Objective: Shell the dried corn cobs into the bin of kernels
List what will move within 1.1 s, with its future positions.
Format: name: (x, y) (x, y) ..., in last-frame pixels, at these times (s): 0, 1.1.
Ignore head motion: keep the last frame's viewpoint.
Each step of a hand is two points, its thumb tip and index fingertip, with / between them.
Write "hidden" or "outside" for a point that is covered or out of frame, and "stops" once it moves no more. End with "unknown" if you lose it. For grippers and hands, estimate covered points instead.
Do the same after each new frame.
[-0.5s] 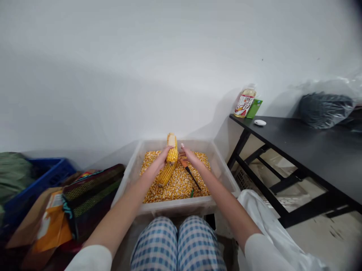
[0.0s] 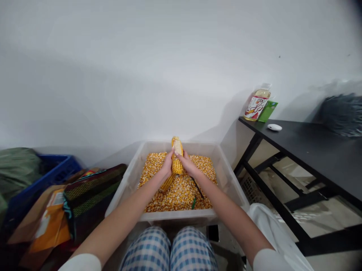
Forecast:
right hand: (176, 153)/(178, 149) (174, 159)/(174, 156)

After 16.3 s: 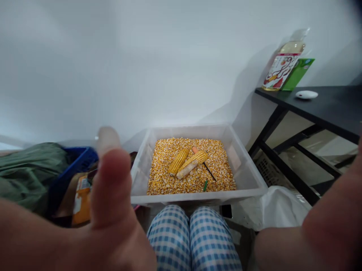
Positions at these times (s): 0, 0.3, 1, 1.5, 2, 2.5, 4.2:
partly shelled corn cob: (192, 164) (192, 164) (190, 158) (189, 152) (191, 153) (191, 153) (195, 152)

